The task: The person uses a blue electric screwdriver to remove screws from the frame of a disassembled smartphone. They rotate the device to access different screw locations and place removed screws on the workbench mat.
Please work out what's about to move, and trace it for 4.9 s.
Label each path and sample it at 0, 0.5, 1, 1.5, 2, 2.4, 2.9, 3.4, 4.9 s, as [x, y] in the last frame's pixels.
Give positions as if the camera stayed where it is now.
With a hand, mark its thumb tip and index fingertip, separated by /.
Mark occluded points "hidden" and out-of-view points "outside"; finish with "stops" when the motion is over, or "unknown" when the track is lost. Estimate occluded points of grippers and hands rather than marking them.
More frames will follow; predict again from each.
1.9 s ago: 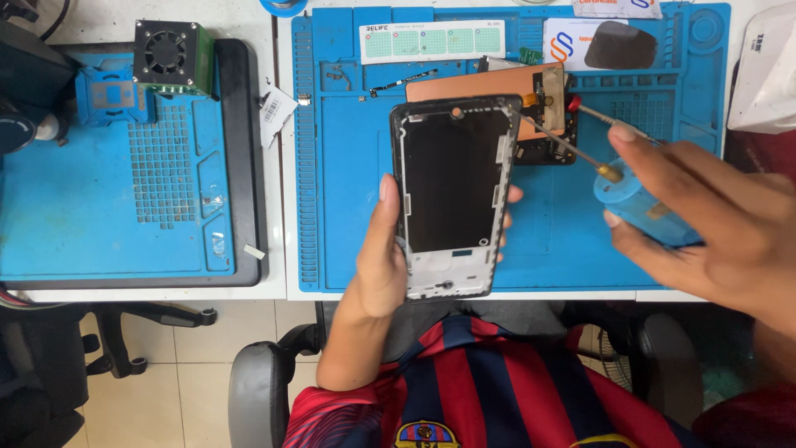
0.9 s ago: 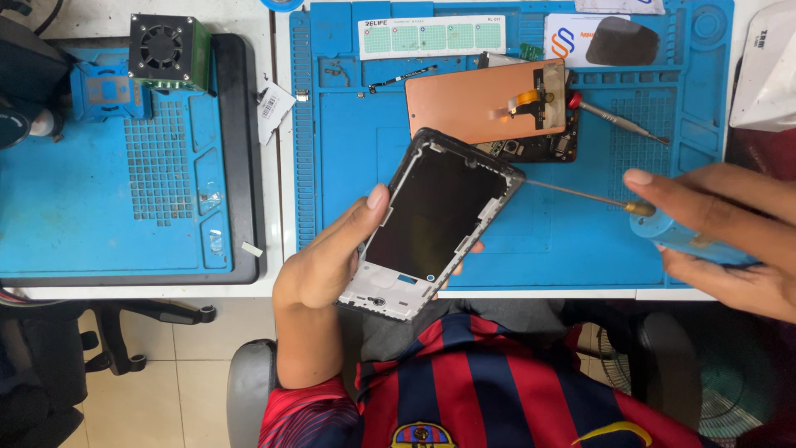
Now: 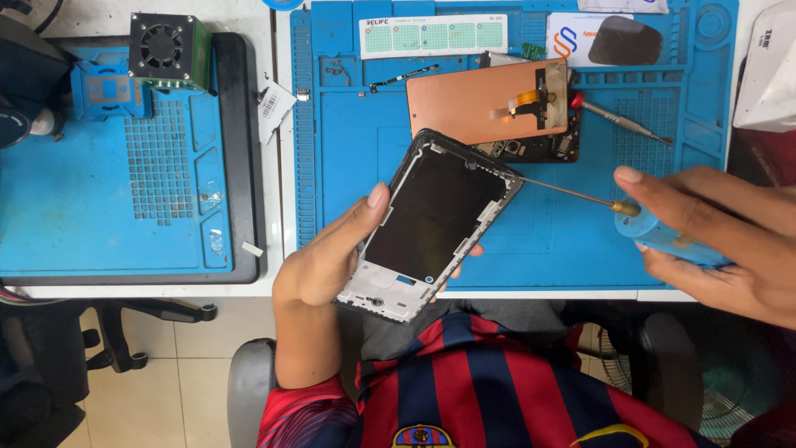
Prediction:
blue electric screwdriver: [663, 231] [651, 231] [644, 230] [641, 232] [641, 233] [640, 232] [635, 231] stops
left hand: [381, 182]/[460, 198] [380, 183]/[459, 197] [396, 194]/[467, 217] [389, 183]/[464, 198] [385, 181]/[463, 194] [389, 182]/[464, 197] [385, 181]/[463, 199] [383, 180]/[463, 195] [390, 187]/[461, 211]
right hand: [647, 257]/[618, 175] [638, 257]/[610, 169] [631, 256]/[607, 170] [625, 251]/[604, 167] [628, 254]/[608, 174] [627, 252]/[611, 171] [618, 250]/[607, 171] [610, 251]/[602, 173] [614, 254]/[605, 179]

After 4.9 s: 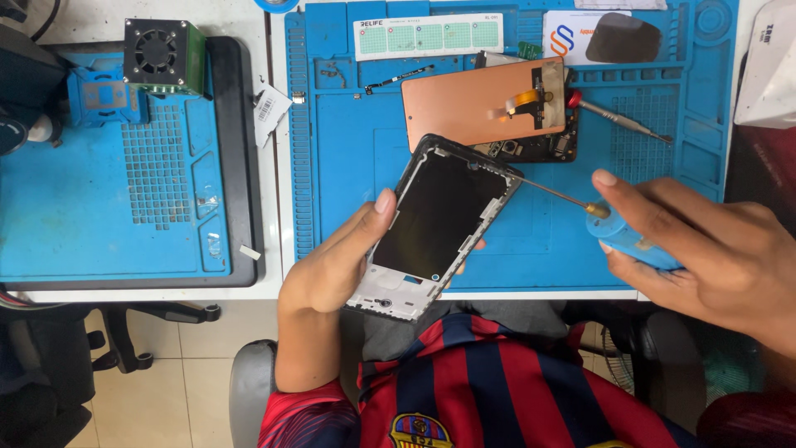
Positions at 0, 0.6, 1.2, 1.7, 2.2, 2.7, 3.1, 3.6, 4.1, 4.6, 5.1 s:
smartphone frame: [434, 227] [435, 227] [405, 216] [423, 225] [414, 231] [433, 240] [425, 235] [433, 241] stops
blue electric screwdriver: [631, 233] [623, 232] [557, 182] [566, 170] [571, 166] [595, 153] [577, 155] [567, 158] [569, 157] [564, 157] [555, 158]
left hand: [386, 188]/[459, 211] [394, 188]/[466, 205] [357, 174]/[442, 175] [376, 190]/[426, 112] [372, 176]/[427, 129] [395, 192]/[449, 143] [370, 191]/[428, 123] [381, 194]/[448, 130] [388, 186]/[451, 131] stops
right hand: [616, 253]/[605, 178] [608, 255]/[599, 174] [545, 201]/[530, 128] [547, 188]/[566, 134] [557, 184]/[567, 130] [569, 169]/[592, 113] [572, 172]/[584, 119] [574, 175]/[576, 127] [570, 176]/[572, 123] [568, 179]/[568, 123] [559, 181]/[559, 128]

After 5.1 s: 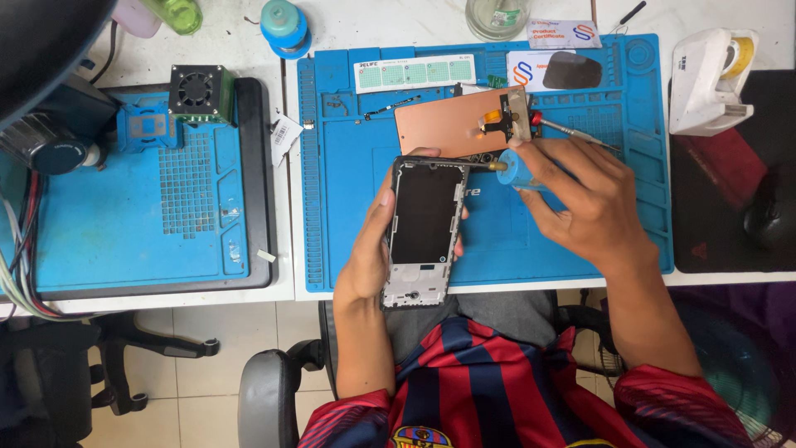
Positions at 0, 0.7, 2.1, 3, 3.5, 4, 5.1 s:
smartphone frame: [424, 231] [423, 231] [428, 235] [443, 270] [437, 240] [442, 251] [451, 237]
blue electric screwdriver: [517, 169] [514, 170] [511, 174] [555, 122] [556, 172] [573, 143] [560, 156]
left hand: [387, 186]/[433, 152] [388, 187]/[435, 155] [396, 188]/[443, 159] [432, 217]/[487, 212] [409, 194]/[452, 162] [420, 207]/[469, 177] [422, 189]/[469, 159]
right hand: [524, 190]/[516, 144] [520, 190]/[512, 145] [518, 193]/[508, 149] [563, 145]/[550, 110] [563, 187]/[550, 151] [569, 165]/[565, 120] [562, 171]/[558, 130]

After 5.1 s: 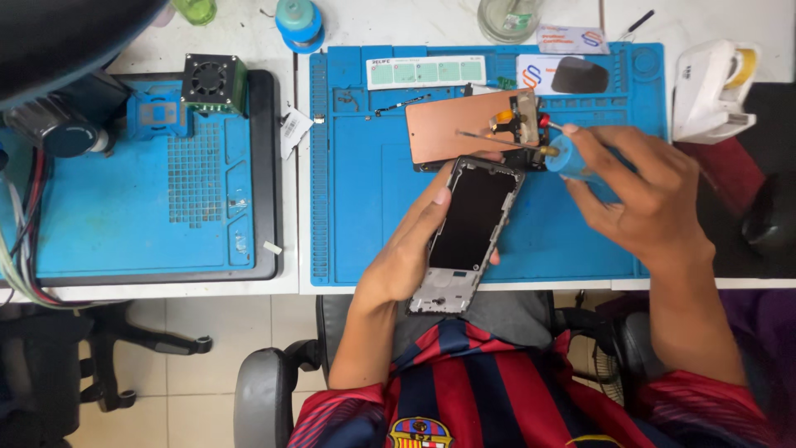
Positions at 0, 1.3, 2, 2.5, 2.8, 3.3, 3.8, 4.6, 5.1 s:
smartphone frame: [466, 235] [456, 231] [465, 264] [409, 202] [355, 192] [338, 211] [351, 229] [351, 237] [358, 236]
blue electric screwdriver: [572, 159] [559, 168] [556, 170] [549, 196] [534, 231] [516, 267] [520, 265] [519, 267] [511, 272]
left hand: [440, 187]/[484, 159] [433, 184]/[479, 160] [406, 198]/[483, 173] [364, 301]/[398, 141] [308, 252]/[375, 140] [301, 280]/[364, 154] [333, 308]/[379, 175] [348, 311]/[378, 181] [355, 306]/[387, 185]
right hand: [573, 175]/[572, 134] [563, 185]/[557, 142] [520, 214]/[516, 183] [515, 186]/[518, 167] [504, 239]/[496, 194] [500, 286]/[513, 209] [503, 283]/[520, 205] [499, 286]/[514, 212] [494, 289]/[507, 216]

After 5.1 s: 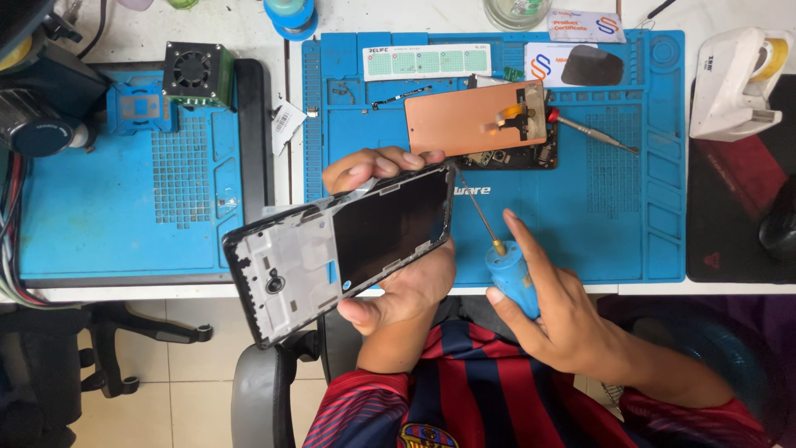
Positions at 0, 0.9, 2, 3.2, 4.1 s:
smartphone frame: [345, 246] [334, 234] [353, 125] [346, 127] [372, 130]
blue electric screwdriver: [512, 275] [512, 263] [521, 243] stops
left hand: [341, 325]/[378, 187] [311, 298]/[368, 164] [269, 152]/[393, 98] [266, 156]/[387, 99] [294, 149]/[408, 103]
right hand: [493, 292]/[510, 215] [493, 280]/[511, 202] [506, 261]/[524, 186] [503, 267]/[520, 190] [500, 263]/[518, 188]

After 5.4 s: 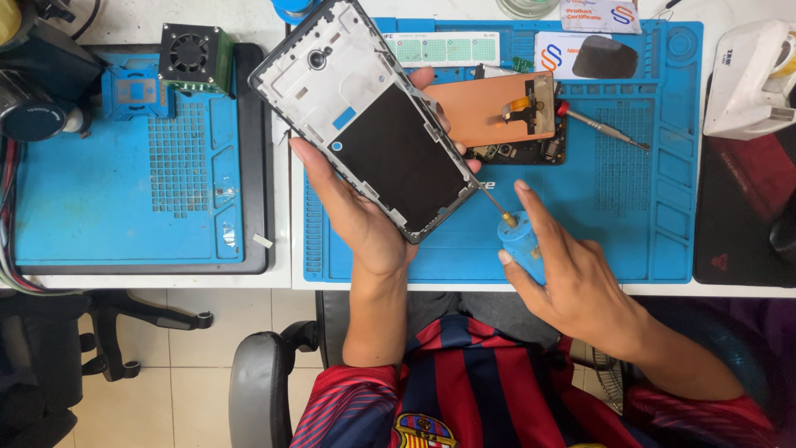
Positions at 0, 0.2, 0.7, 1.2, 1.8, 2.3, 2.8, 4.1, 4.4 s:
smartphone frame: [364, 118] [363, 118] [363, 121] [364, 120] [368, 127] [403, 140] [468, 166] [395, 130] [390, 131]
blue electric screwdriver: [522, 244] [521, 245] [520, 247] [520, 249] [538, 250] [555, 227] [612, 180] [532, 288] [529, 286]
left hand: [284, 146]/[404, 90] [287, 148]/[404, 92] [286, 146]/[412, 101] [283, 142]/[415, 107] [287, 143]/[415, 110] [339, 154]/[451, 132] [402, 159]/[496, 165] [322, 156]/[428, 117] [326, 162]/[429, 127]
right hand: [506, 259]/[526, 183] [504, 261]/[524, 185] [502, 263]/[522, 187] [503, 264]/[522, 191] [516, 255]/[539, 192] [504, 239]/[550, 183] [542, 159]/[611, 132] [509, 302]/[537, 223] [506, 299]/[535, 221]

